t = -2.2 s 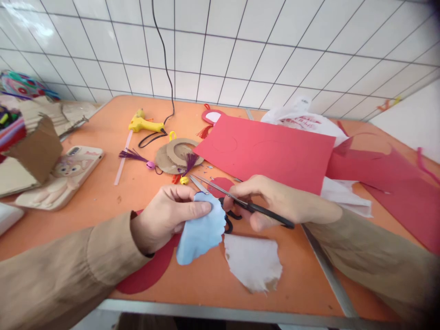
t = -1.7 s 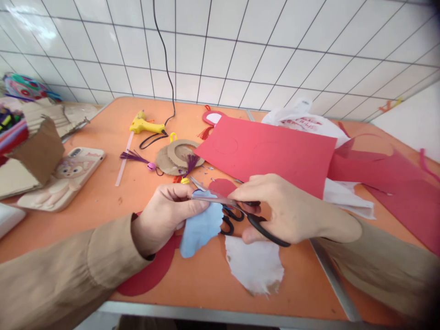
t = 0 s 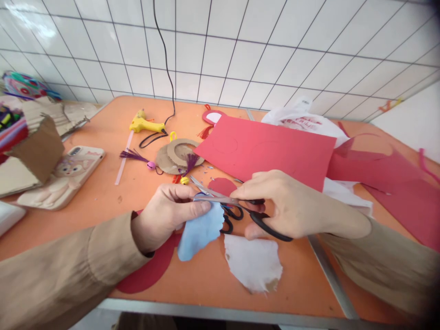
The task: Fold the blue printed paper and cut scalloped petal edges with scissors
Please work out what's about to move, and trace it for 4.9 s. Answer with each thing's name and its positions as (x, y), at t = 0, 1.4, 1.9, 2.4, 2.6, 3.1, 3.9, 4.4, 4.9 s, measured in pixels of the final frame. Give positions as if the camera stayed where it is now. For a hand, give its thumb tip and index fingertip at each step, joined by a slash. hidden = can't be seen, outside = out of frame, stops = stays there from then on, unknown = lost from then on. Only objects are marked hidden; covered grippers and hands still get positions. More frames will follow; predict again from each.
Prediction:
folded blue printed paper: (201, 227) (201, 228) (199, 228) (197, 239) (197, 241) (197, 244) (195, 220) (213, 201) (228, 202)
black-handled scissors: (239, 204) (244, 199) (237, 200) (241, 213) (238, 215) (236, 215) (246, 173) (240, 190) (245, 182)
left hand: (218, 206)/(216, 210) (218, 205)/(215, 212) (218, 206)/(212, 216) (222, 222)/(219, 223) (222, 224)/(221, 223) (220, 226)/(221, 224) (206, 206)/(208, 216) (215, 211)/(221, 210) (214, 206)/(227, 200)
right hand: (240, 228)/(251, 218) (238, 225)/(239, 209) (233, 218)/(240, 211) (242, 243)/(243, 224) (238, 242)/(240, 226) (237, 239)/(239, 227) (235, 195)/(225, 182) (224, 219)/(223, 192) (240, 211)/(226, 179)

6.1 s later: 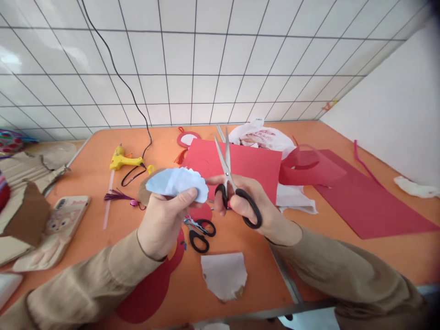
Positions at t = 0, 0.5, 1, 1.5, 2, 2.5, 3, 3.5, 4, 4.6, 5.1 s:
folded blue printed paper: (177, 182) (165, 173) (168, 174) stops
black-handled scissors: (230, 182) (211, 201) (210, 205) stops
left hand: (202, 188)/(194, 187) (188, 176)/(185, 178) (190, 176)/(190, 178) (190, 179)/(188, 178) (189, 177)/(189, 180) (188, 177)/(187, 179) (188, 177)/(185, 178) (188, 177)/(182, 175) stops
right hand: (227, 199)/(207, 186) (207, 226)/(194, 204) (202, 224)/(194, 206) (197, 224)/(197, 211) (199, 221)/(201, 215) (199, 221)/(203, 217) (200, 224)/(204, 216) (197, 223)/(203, 215) (198, 220)/(201, 215) (199, 220)/(205, 219) (200, 221)/(204, 219)

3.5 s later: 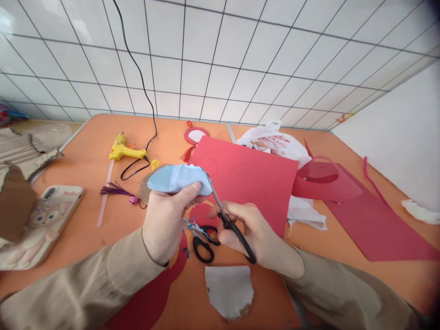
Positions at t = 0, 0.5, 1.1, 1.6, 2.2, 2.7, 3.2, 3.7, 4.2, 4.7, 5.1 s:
folded blue printed paper: (179, 179) (179, 179) (179, 179) (179, 179) (179, 179) (179, 180) (182, 184) (183, 187) (187, 188) (191, 190) (192, 191)
left hand: (205, 181)/(197, 178) (204, 181)/(196, 178) (203, 181)/(195, 178) (203, 181)/(195, 178) (203, 182)/(196, 178) (205, 181)/(196, 178) (206, 183)/(197, 182) (205, 185)/(195, 185) (209, 188)/(199, 189) (216, 193)/(207, 197) (216, 194)/(207, 199)
right hand: (214, 238)/(214, 224) (214, 234)/(212, 224) (215, 235)/(216, 230) (218, 237)/(215, 230) (218, 234)/(216, 229) (215, 232)/(215, 226) (218, 232)/(215, 224) (219, 233)/(213, 224) (220, 238)/(211, 230) (223, 249)/(207, 234) (222, 250)/(208, 234)

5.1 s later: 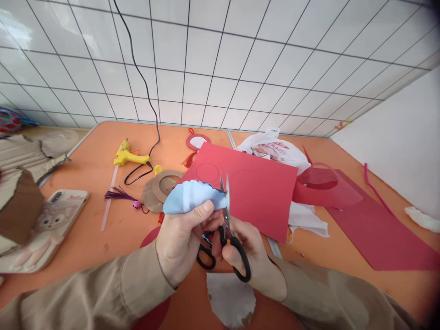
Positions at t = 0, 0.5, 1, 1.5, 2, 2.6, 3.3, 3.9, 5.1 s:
folded blue printed paper: (195, 195) (195, 195) (194, 195) (195, 192) (205, 197) (208, 202) stops
black-handled scissors: (228, 229) (228, 228) (228, 228) (266, 197) (254, 189) (245, 203) stops
left hand: (218, 198)/(209, 204) (217, 198)/(211, 199) (216, 196)/(209, 202) (220, 198)/(215, 199) (230, 209)/(223, 207) (234, 213)/(221, 218) (227, 207)/(221, 211) (227, 208)/(218, 210) (227, 206)/(210, 213)
right hand: (224, 253)/(210, 239) (225, 252)/(214, 242) (225, 251)/(212, 238) (238, 208)/(237, 193) (235, 201)/(233, 184) (231, 219)/(223, 194) (230, 221)/(222, 196) (230, 221)/(220, 194) (230, 219)/(222, 191)

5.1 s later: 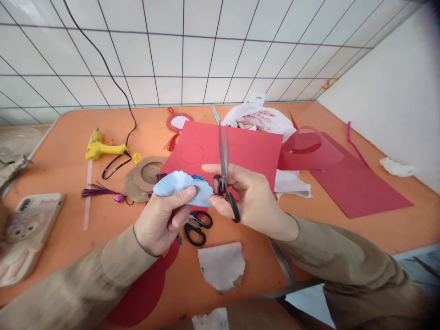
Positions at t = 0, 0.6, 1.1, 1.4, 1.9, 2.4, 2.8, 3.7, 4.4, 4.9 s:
folded blue printed paper: (183, 186) (183, 185) (182, 184) (177, 180) (172, 177) (171, 180) (185, 190) (169, 176) (165, 173) (165, 174)
black-handled scissors: (225, 179) (225, 179) (225, 179) (231, 173) (232, 176) (235, 165) (232, 183) (226, 182) (215, 193) (221, 195)
left hand: (203, 186)/(188, 197) (205, 186)/(195, 193) (201, 188)/(194, 184) (196, 183)/(188, 179) (195, 179)/(189, 187) (196, 183)/(199, 189) (208, 195)/(210, 200) (192, 176)/(190, 181) (188, 173)/(182, 180) (187, 174)/(184, 179)
right hand: (210, 198)/(199, 172) (209, 197)/(198, 172) (210, 199)/(197, 175) (213, 194)/(204, 168) (219, 203)/(206, 178) (213, 196)/(207, 166) (212, 199)/(205, 171) (215, 211)/(206, 189) (209, 223)/(214, 212) (211, 217)/(213, 201)

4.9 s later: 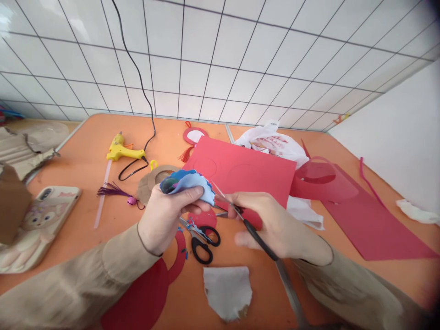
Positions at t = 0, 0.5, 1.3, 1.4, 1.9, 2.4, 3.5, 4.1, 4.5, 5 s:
folded blue printed paper: (188, 184) (205, 203) (203, 202) (202, 201) (196, 189) (196, 189) (203, 202) (203, 202) (202, 198) (200, 196)
black-handled scissors: (239, 214) (247, 203) (255, 183) (259, 180) (251, 203) (247, 207) (238, 218) (237, 217) (237, 216) (252, 196)
left hand: (209, 188)/(206, 192) (225, 211)/(224, 215) (225, 208)/(222, 216) (223, 207)/(220, 215) (216, 198)/(212, 206) (218, 199)/(215, 204) (224, 210)/(222, 212) (224, 211)/(223, 212) (222, 209)/(221, 215) (223, 204)/(217, 210)
right hand: (227, 234)/(229, 218) (225, 216)/(218, 184) (234, 198)/(227, 180) (238, 196)/(229, 179) (240, 233)/(232, 208) (247, 240)/(222, 208) (230, 239)/(219, 205) (230, 235)/(218, 206) (225, 236)/(221, 208) (230, 215)/(225, 195)

